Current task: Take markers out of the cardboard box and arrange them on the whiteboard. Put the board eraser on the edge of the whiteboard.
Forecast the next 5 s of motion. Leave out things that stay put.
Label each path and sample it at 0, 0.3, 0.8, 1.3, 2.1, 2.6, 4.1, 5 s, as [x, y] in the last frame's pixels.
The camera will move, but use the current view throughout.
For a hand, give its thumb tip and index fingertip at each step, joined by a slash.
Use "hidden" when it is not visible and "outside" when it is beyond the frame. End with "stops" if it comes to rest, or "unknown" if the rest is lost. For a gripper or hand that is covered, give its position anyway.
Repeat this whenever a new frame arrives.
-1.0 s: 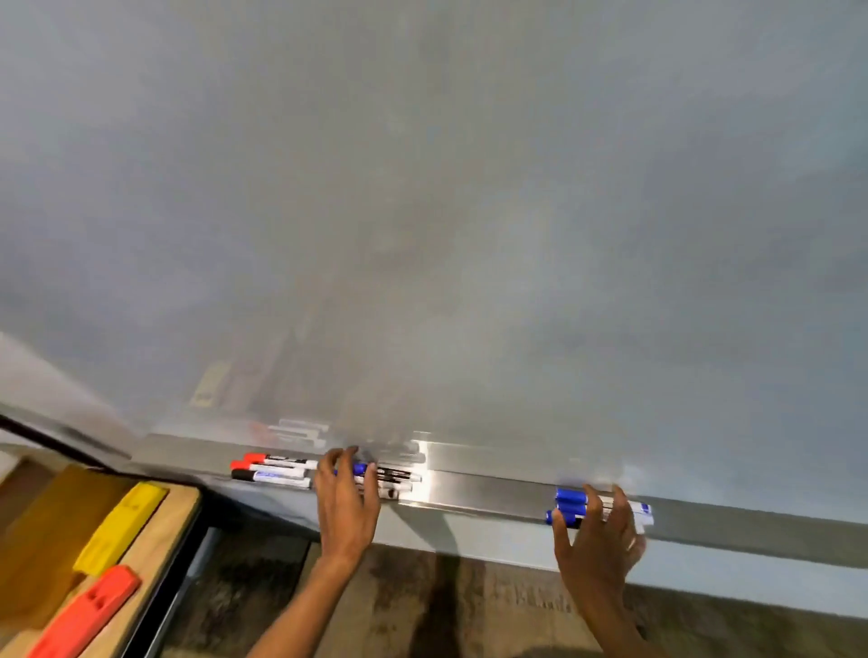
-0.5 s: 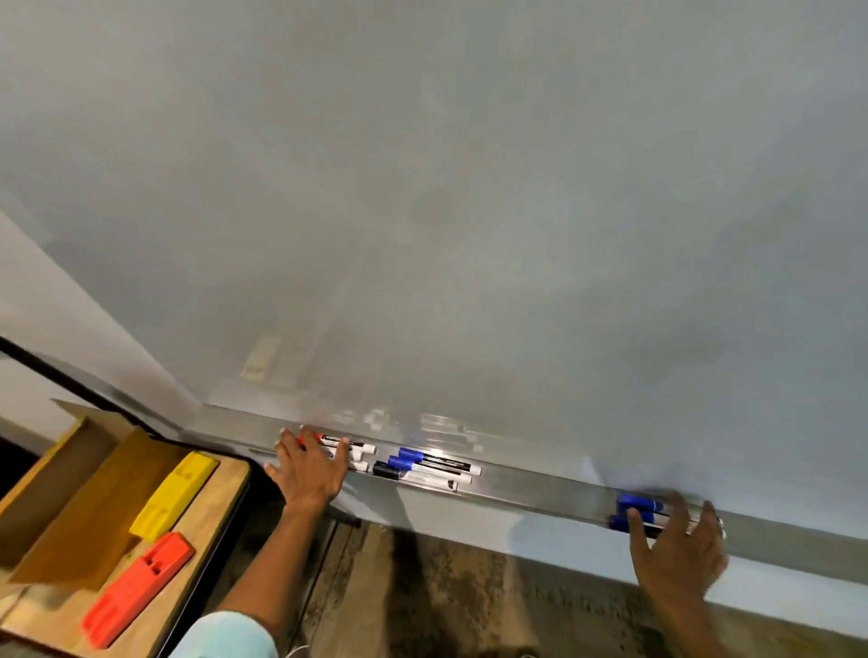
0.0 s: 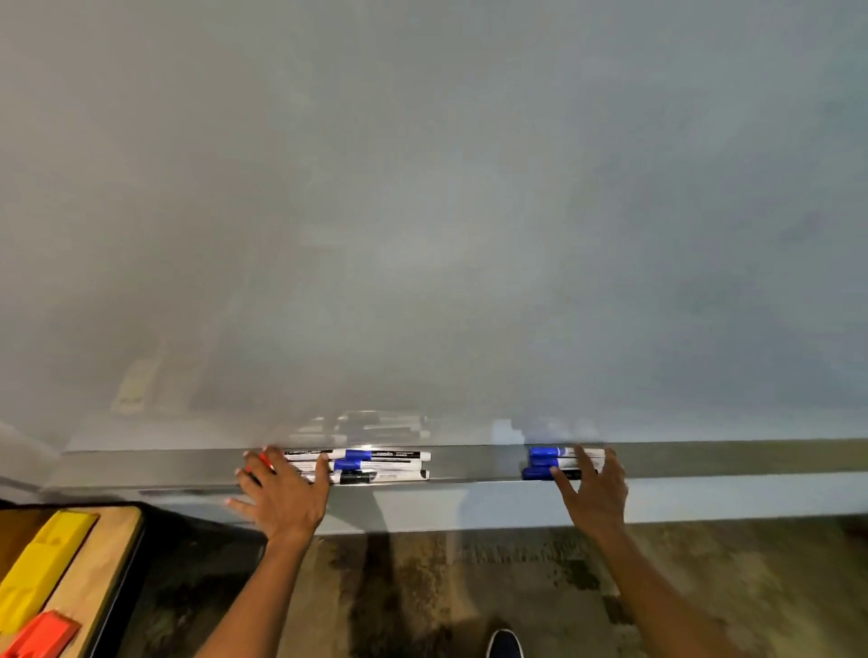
red board eraser: [34, 642] [34, 642] [34, 642] [34, 642] [34, 642] [34, 642] [34, 642] outside
bunch of red and black markers: [294, 464] [349, 463] [427, 461] [436, 462] stops
bunch of blue and black markers: [382, 465] [428, 465] [494, 464] [510, 459] stops
bunch of blue markers: [567, 463] [571, 462] [582, 463] [586, 462] stops
left hand: [329, 461]/[278, 459] [383, 460]/[327, 456] [456, 466]/[400, 449] [433, 462]/[412, 454] [434, 459]/[398, 440] [424, 465]/[360, 433] outside outside
right hand: [554, 474]/[579, 451] [559, 470]/[573, 449] [576, 474]/[585, 451] [592, 463]/[603, 446] [590, 457]/[607, 428] [479, 474]/[491, 410] [38, 622]/[2, 562] [74, 575]/[36, 573]

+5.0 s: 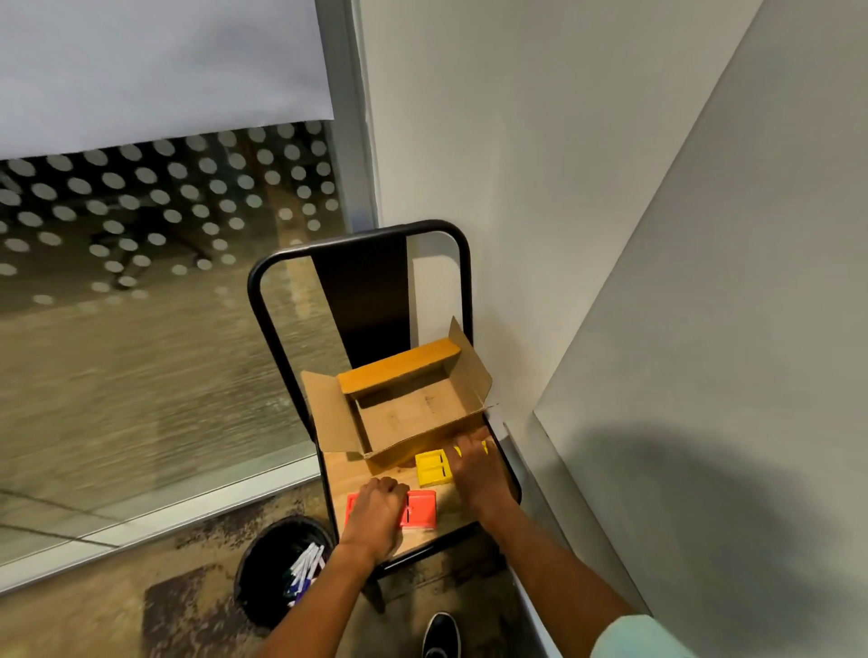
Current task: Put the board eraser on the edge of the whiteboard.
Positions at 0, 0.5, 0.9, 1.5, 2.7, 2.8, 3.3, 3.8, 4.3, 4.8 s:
red board eraser: [392, 510] [390, 505] [390, 557] outside outside outside stops
yellow board eraser: [453, 463] [473, 465] [514, 529] outside outside outside outside hidden hidden outside
left hand: [388, 529]/[398, 502] [393, 528]/[400, 486] [401, 586]/[412, 532] outside outside outside outside outside outside outside
right hand: [463, 492]/[454, 463] [477, 491]/[468, 449] [508, 568]/[513, 514] outside outside outside outside unknown

